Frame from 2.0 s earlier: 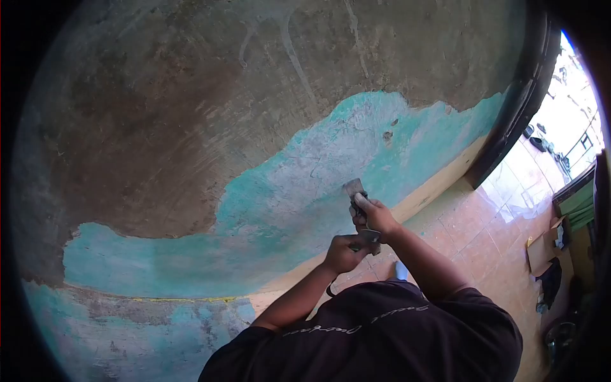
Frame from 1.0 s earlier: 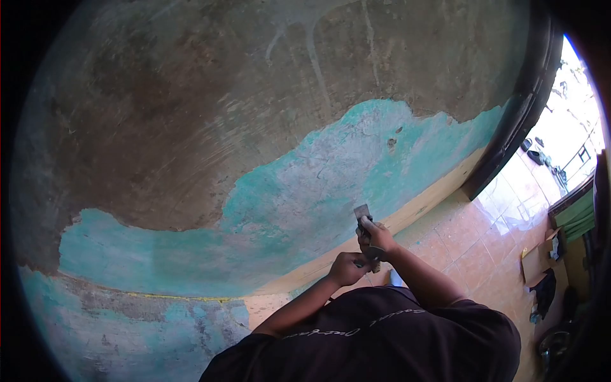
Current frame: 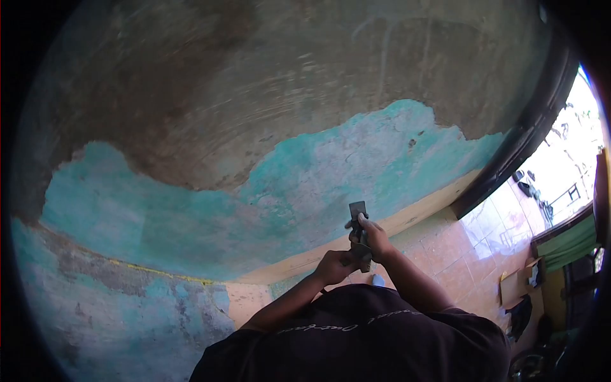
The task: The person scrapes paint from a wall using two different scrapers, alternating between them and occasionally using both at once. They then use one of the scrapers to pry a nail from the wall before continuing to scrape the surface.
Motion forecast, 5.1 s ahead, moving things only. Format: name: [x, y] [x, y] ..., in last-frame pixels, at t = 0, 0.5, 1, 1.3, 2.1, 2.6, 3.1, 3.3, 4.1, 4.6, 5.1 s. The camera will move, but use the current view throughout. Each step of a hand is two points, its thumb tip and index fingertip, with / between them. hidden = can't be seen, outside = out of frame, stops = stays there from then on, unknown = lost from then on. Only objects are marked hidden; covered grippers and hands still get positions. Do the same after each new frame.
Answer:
metal scraper with rubber-wrapped handle: [359, 227] [305, 240] [293, 227] [302, 244] [297, 238] [294, 230] [278, 232] [270, 241] [243, 265] [239, 248] [227, 239]
green-handled putty knife: [353, 255] [310, 269] [297, 262] [304, 274] [302, 269] [295, 262] [271, 262] [262, 272] [255, 310] [252, 289] [241, 280]
left hand: [362, 266]/[360, 260] [320, 276]/[321, 271] [305, 268]/[307, 263] [308, 283]/[310, 274] [307, 276]/[308, 269] [301, 273]/[302, 266] [284, 269]/[285, 268] [272, 276]/[269, 270] [269, 305]/[252, 299] [262, 284]/[253, 288] [251, 274]/[247, 283]
right hand: [362, 214]/[349, 226] [302, 227]/[298, 242] [294, 213]/[289, 229] [302, 225]/[296, 241] [297, 224]/[292, 241] [294, 212]/[289, 231] [285, 223]/[269, 226] [265, 234]/[263, 229] [238, 254]/[238, 267] [234, 238]/[235, 251] [220, 226]/[222, 240]

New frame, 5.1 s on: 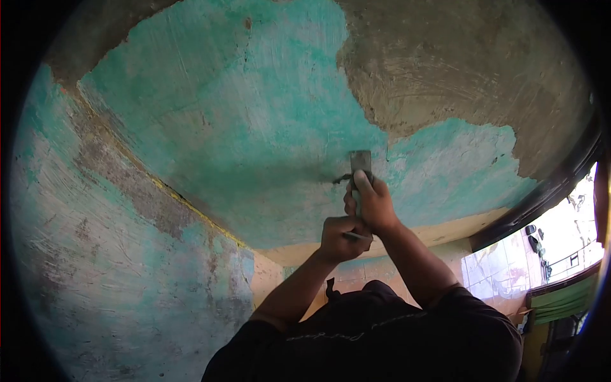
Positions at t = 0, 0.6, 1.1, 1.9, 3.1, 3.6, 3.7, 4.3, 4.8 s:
metal scraper with rubber-wrapped handle: [360, 186] [364, 186] [363, 197] [364, 200] [367, 177] [370, 205] [372, 205] [370, 217] [357, 187]
green-handled putty knife: [353, 236] [356, 239] [356, 246] [358, 244] [360, 224] [367, 248] [367, 250] [365, 263] [359, 238]
left hand: [368, 231]/[360, 240] [374, 233]/[363, 241] [373, 241]/[362, 249] [374, 247]/[365, 247] [373, 228]/[365, 227] [381, 247]/[369, 249] [385, 247]/[371, 250] [377, 258]/[369, 260] [364, 236]/[354, 237]
right hand: [358, 171]/[351, 186] [362, 174]/[355, 190] [362, 183]/[354, 198] [363, 189]/[356, 204] [364, 164]/[356, 181] [374, 196]/[354, 193] [374, 197]/[354, 195] [371, 210]/[356, 222] [356, 176]/[346, 195]

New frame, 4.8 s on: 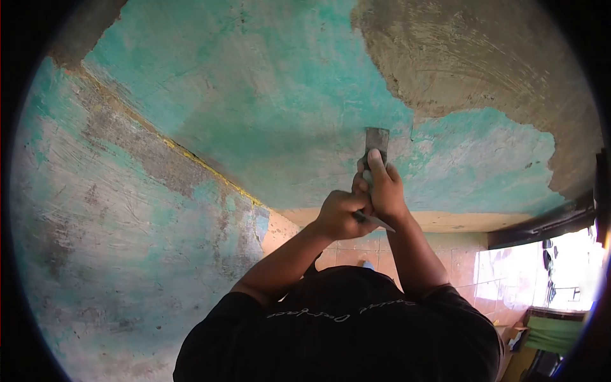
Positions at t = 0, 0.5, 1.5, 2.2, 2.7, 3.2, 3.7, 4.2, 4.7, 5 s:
metal scraper with rubber-wrapped handle: [373, 164] [370, 168] [366, 176] [366, 153] [357, 150] [359, 156] [357, 162] [325, 160] [361, 174] [370, 157]
green-handled putty knife: [368, 219] [361, 220] [357, 229] [358, 213] [352, 212] [352, 210] [338, 207] [306, 205] [350, 207] [356, 205]
left hand: [374, 218]/[362, 217] [365, 225]/[355, 219] [362, 232]/[352, 226] [366, 214]/[354, 210] [360, 215]/[346, 209] [357, 222]/[354, 213] [354, 220]/[347, 211] [326, 211]/[320, 204] [362, 226]/[360, 223] [371, 218]/[371, 210]
right hand: [374, 153]/[360, 171] [371, 154]/[361, 173] [370, 163]/[359, 181] [365, 142]/[358, 161] [359, 138]/[349, 159] [360, 145]/[349, 164] [370, 151]/[342, 155] [321, 157]/[319, 153] [365, 158]/[358, 164] [372, 141]/[367, 152]

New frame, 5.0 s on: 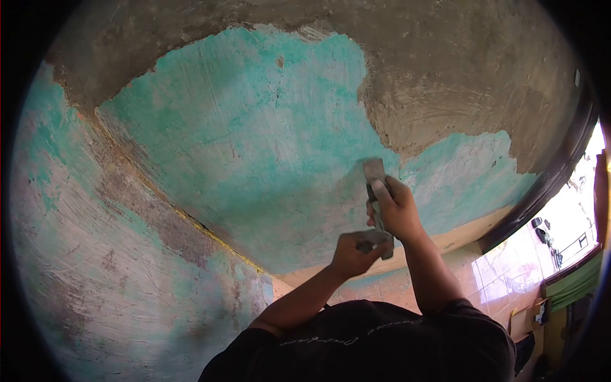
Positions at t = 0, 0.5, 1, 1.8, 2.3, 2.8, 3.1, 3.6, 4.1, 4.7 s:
metal scraper with rubber-wrapped handle: [377, 198] [381, 194] [379, 185] [383, 197] [382, 202] [346, 207] [334, 222] [377, 245] [386, 261] [361, 216]
green-handled putty knife: [370, 242] [380, 236] [380, 227] [377, 243] [378, 245] [362, 234] [380, 235] [432, 203] [425, 206] [430, 190]
left hand: [386, 248]/[383, 242] [393, 242]/[392, 235] [394, 236]/[393, 229] [385, 245]/[383, 240] [388, 242]/[385, 242] [377, 244]/[376, 235] [387, 246]/[388, 228] [401, 249]/[402, 241] [393, 265]/[390, 253] [375, 257]/[373, 230]
right hand: [377, 185]/[373, 195] [377, 181]/[376, 190] [376, 170]/[376, 182] [380, 183]/[378, 198] [381, 188]/[375, 200] [362, 250]/[370, 221] [388, 234]/[386, 233] [442, 190]/[434, 186] [427, 208]/[415, 209] [431, 189]/[421, 195]

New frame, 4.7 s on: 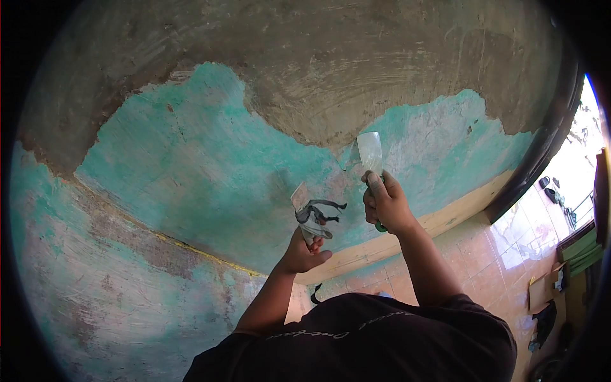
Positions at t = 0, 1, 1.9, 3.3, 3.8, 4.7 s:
metal scraper with rubber-wrapped handle: [308, 216] [282, 165] [283, 164] [283, 169] [317, 224] [347, 212]
green-handled putty knife: [374, 178] [377, 188] [365, 186] [368, 188] [368, 193] [371, 166]
left hand: [329, 255]/[324, 228] [286, 182]/[287, 201] [288, 182]/[289, 199] [285, 187]/[290, 199] [339, 235]/[335, 224] [365, 214]/[360, 202]
right hand: [373, 177]/[366, 184] [376, 183]/[367, 189] [364, 186]/[353, 191] [366, 183]/[358, 188] [369, 179]/[360, 179] [372, 153]/[362, 156]

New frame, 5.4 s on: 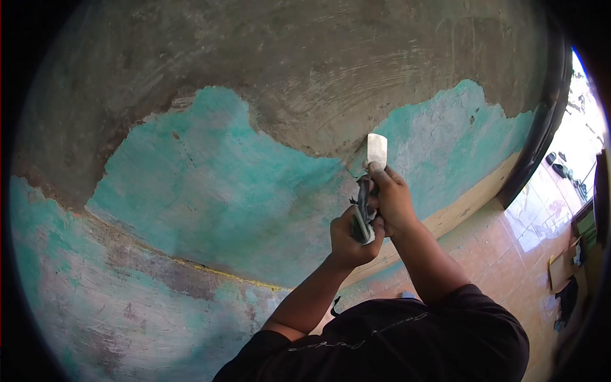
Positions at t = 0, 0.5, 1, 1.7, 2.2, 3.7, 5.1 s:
metal scraper with rubber-wrapped handle: [362, 220] [361, 226] [365, 220] [369, 209] [371, 216] [365, 215] [388, 233]
green-handled putty knife: [375, 172] [372, 180] [380, 173] [383, 165] [381, 170] [380, 170] [416, 197]
left hand: [379, 222]/[374, 207] [377, 229]/[370, 218] [385, 217]/[378, 205] [387, 211]/[382, 199] [388, 220]/[380, 204] [388, 223]/[381, 212] [409, 238]/[400, 219]
right hand: [375, 165]/[367, 169] [374, 169]/[363, 174] [379, 163]/[370, 167] [382, 155]/[373, 158] [381, 160]/[371, 163] [376, 159]/[365, 162] [418, 209]/[404, 185]

